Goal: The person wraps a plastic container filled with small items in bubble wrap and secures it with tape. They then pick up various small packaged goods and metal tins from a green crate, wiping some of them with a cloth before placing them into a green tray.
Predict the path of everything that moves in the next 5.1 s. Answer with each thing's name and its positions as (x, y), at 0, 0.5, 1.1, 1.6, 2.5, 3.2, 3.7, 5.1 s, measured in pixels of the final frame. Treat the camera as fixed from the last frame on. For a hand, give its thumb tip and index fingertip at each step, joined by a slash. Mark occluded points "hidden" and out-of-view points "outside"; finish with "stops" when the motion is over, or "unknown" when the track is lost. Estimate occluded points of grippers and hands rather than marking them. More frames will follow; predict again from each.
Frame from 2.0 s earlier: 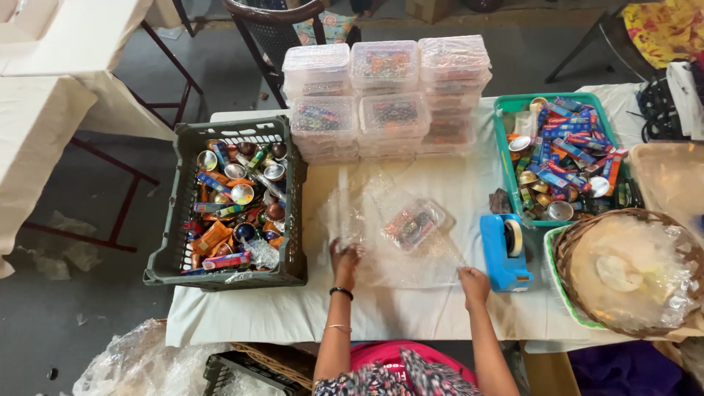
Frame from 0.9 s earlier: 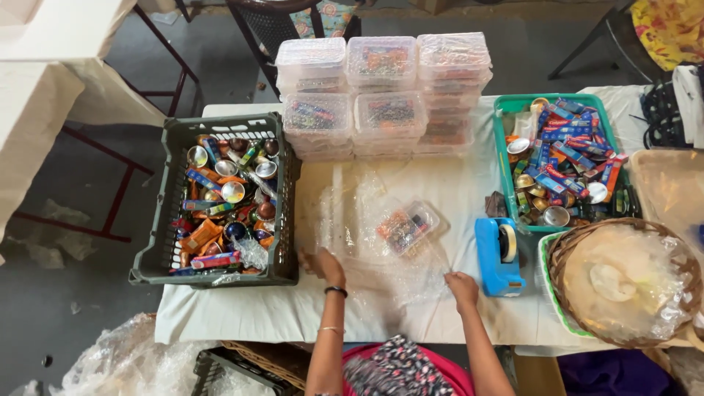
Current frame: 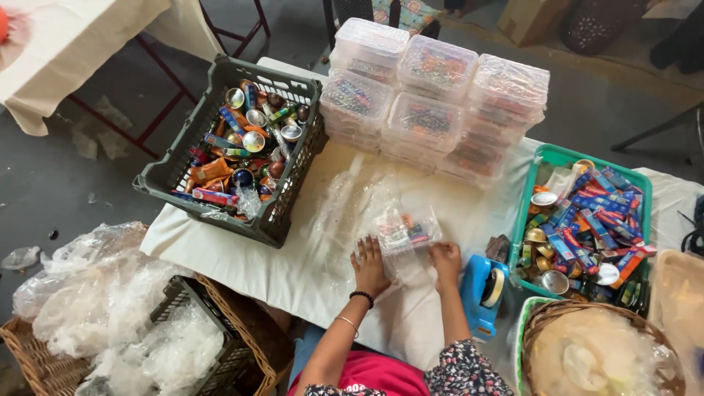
clear plastic container of small items: (407, 232) (470, 222) (423, 225) (411, 235) (387, 241) stops
clear bubble wrap sheet: (394, 240) (389, 226) (388, 236) (384, 240) (391, 252) (389, 244) (384, 250) (382, 230)
left hand: (394, 279)/(373, 237) (415, 288)/(398, 238) (419, 299)/(411, 265) (420, 305)/(407, 272) (335, 228)/(336, 228) (342, 180)/(346, 181) (330, 299)/(346, 296) (336, 266)/(340, 261)
right hand: (433, 246)/(439, 242) (462, 233)/(481, 230) (419, 237)/(436, 227) (400, 253)/(415, 239) (346, 300)/(357, 287) (342, 296)/(340, 285) (422, 276)/(415, 263) (419, 266)/(421, 265)

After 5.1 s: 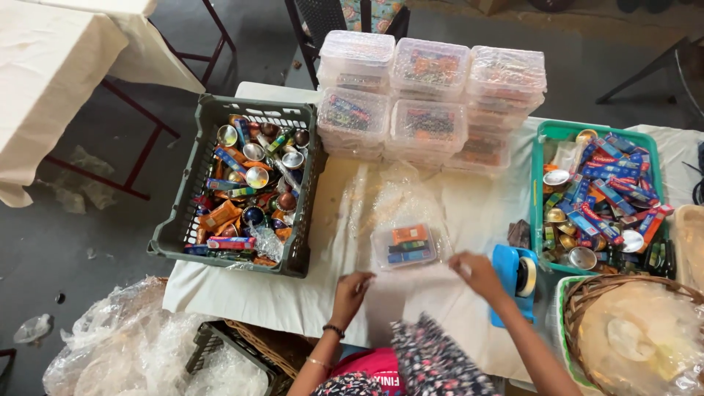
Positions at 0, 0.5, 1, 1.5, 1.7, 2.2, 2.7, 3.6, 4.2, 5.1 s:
clear plastic container of small items: (408, 245) (408, 245) (408, 245) (408, 245) (408, 245) (408, 245) (408, 245) (408, 245) (401, 231) (401, 241)
clear bubble wrap sheet: (407, 236) (402, 216) (406, 221) (409, 224) (405, 225) (411, 212) (409, 233) (405, 226) (404, 227) (405, 242)
left hand: (369, 283)/(372, 277) (351, 227)/(349, 221) (401, 250)/(401, 225) (398, 243)/(397, 222) (398, 243)/(396, 223) (402, 243)/(420, 225) (397, 245)/(406, 230) (398, 241)/(414, 223) (374, 238)/(384, 226) (360, 255)/(364, 248)
right hand: (452, 266)/(453, 264) (431, 211)/(438, 205) (419, 191)/(431, 175) (435, 217)/(423, 212) (444, 236)/(428, 233) (434, 183)/(429, 181) (441, 225)/(437, 225) (437, 216)/(434, 217) (437, 238)/(425, 237) (447, 251)/(438, 252)

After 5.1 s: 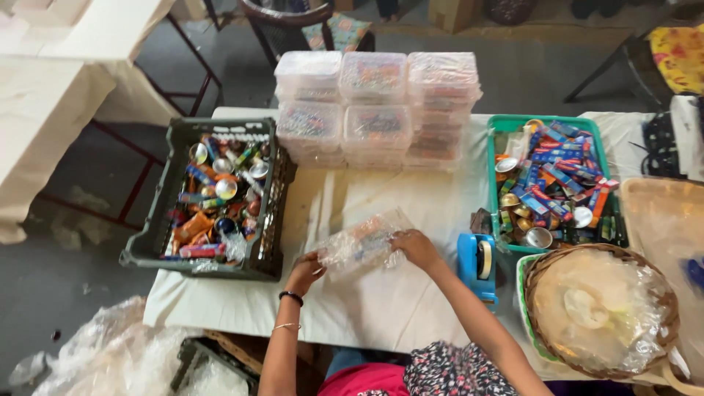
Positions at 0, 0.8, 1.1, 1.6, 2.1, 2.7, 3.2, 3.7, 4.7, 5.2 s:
clear plastic container of small items: (362, 244) (352, 244) (350, 239) (346, 240) (351, 240) (356, 236) (358, 234) (354, 236) (357, 232) (361, 232)
left hand: (322, 261)/(327, 254) (318, 268)/(319, 247) (314, 257)/(322, 254) (324, 272)/(325, 255) (321, 268)/(320, 265) (357, 256)/(356, 243) (360, 262)/(362, 255) (357, 268)/(362, 251) (351, 255)/(354, 249) (355, 255)/(360, 250)
right hand: (400, 245)/(391, 247) (387, 241)/(390, 224) (391, 238)/(396, 226) (396, 237)/(387, 228) (396, 221)/(395, 220) (403, 232)/(395, 229) (354, 276)/(361, 250) (393, 258)/(393, 239) (480, 290)/(485, 288) (486, 291)/(488, 293)

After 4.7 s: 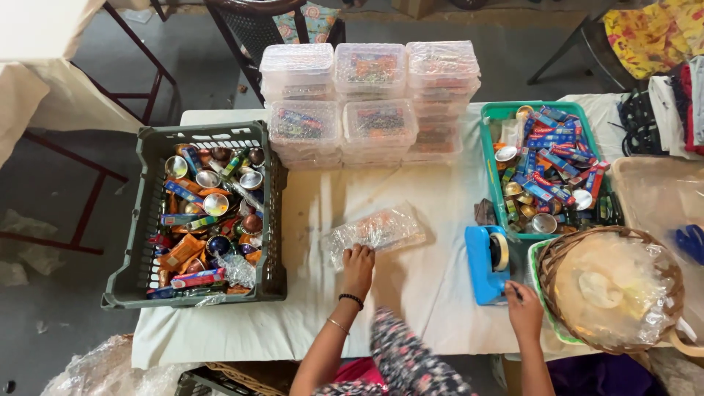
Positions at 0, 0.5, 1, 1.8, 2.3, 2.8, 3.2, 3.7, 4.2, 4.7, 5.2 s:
clear plastic container of small items: (377, 233) (380, 233) (374, 232) (379, 235) (371, 238) (371, 234) (395, 243) (387, 243) (382, 252) (384, 253) (385, 247)
clear bubble wrap sheet: (377, 233) (380, 233) (374, 232) (379, 235) (371, 238) (371, 234) (395, 243) (387, 243) (382, 252) (384, 253) (385, 247)
left hand: (368, 257)/(371, 251) (371, 257)/(375, 250) (364, 257)/(369, 248) (374, 262)/(377, 249) (375, 271)/(377, 261) (371, 245)/(348, 234) (390, 240)/(379, 223) (376, 234)/(372, 227) (375, 238)/(364, 220) (381, 246)/(389, 231) (378, 245)/(383, 234)
right hand: (506, 283)/(508, 281) (506, 282)/(507, 284) (506, 297)/(506, 293) (386, 244)/(403, 233) (387, 237)/(391, 219) (378, 241)/(385, 222) (408, 234)/(405, 227) (393, 240)/(398, 231) (392, 241)/(394, 224) (401, 237)/(394, 234) (508, 274)/(520, 266)

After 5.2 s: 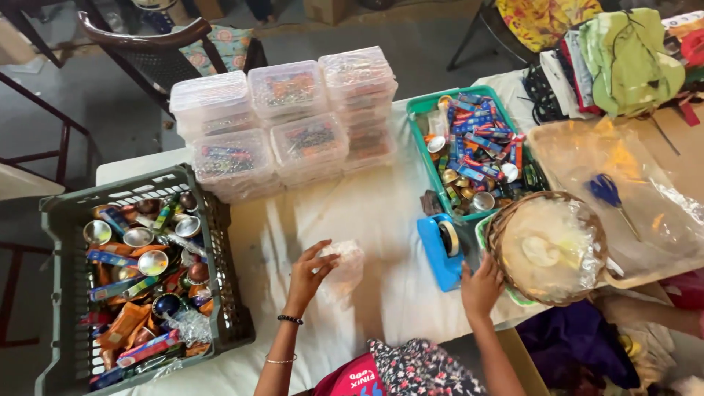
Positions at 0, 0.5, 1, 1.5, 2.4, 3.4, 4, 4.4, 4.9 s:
clear plastic container of small items: (342, 266) (345, 263) (345, 271) (344, 265) (355, 266) (347, 241) (354, 257) (359, 261) (362, 260)
clear bubble wrap sheet: (342, 266) (345, 263) (345, 271) (344, 265) (355, 266) (347, 241) (354, 257) (359, 261) (362, 260)
left hand: (335, 266)/(338, 254) (335, 264)/(338, 253) (338, 269)/(339, 258) (338, 270)/(339, 262) (342, 267)/(338, 247) (340, 268)/(323, 257) (350, 270)/(339, 250) (351, 271)/(338, 251) (355, 274)/(341, 246)
right hand: (465, 264)/(474, 253) (467, 263)/(464, 267) (475, 291)/(480, 289) (345, 263)/(351, 239) (399, 292)/(399, 279) (368, 271)/(356, 256) (350, 272)/(352, 245) (347, 251)/(333, 225) (374, 261)/(366, 212)

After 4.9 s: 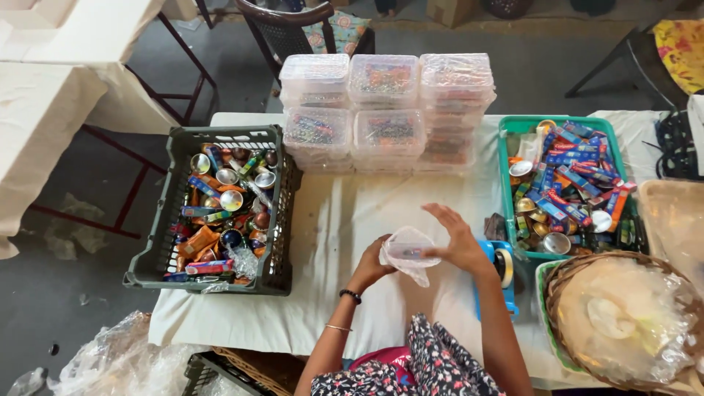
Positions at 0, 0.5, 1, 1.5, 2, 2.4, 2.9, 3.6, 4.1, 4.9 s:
clear plastic container of small items: (409, 252) (410, 244) (413, 243) (414, 243) (412, 244) (413, 242) (413, 242) (415, 239) (418, 238) (416, 232)
clear bubble wrap sheet: (409, 252) (410, 244) (413, 243) (414, 243) (412, 244) (413, 242) (413, 242) (415, 237) stops
left hand: (400, 265)/(393, 235) (404, 262)/(396, 234) (406, 250)/(399, 234) (400, 241)/(397, 232) (402, 241)/(395, 233) (397, 240)/(386, 229) (396, 240)/(383, 236) (409, 247)/(401, 234) (416, 240)/(409, 231) (404, 231)/(388, 204)
right hand: (421, 255)/(425, 207) (405, 272)/(439, 223) (416, 246)/(424, 233) (417, 244)/(423, 232) (415, 241)/(420, 228) (416, 240)/(421, 228) (417, 242)/(423, 228) (425, 235)/(429, 220) (424, 236)/(431, 225) (427, 230)/(416, 213)

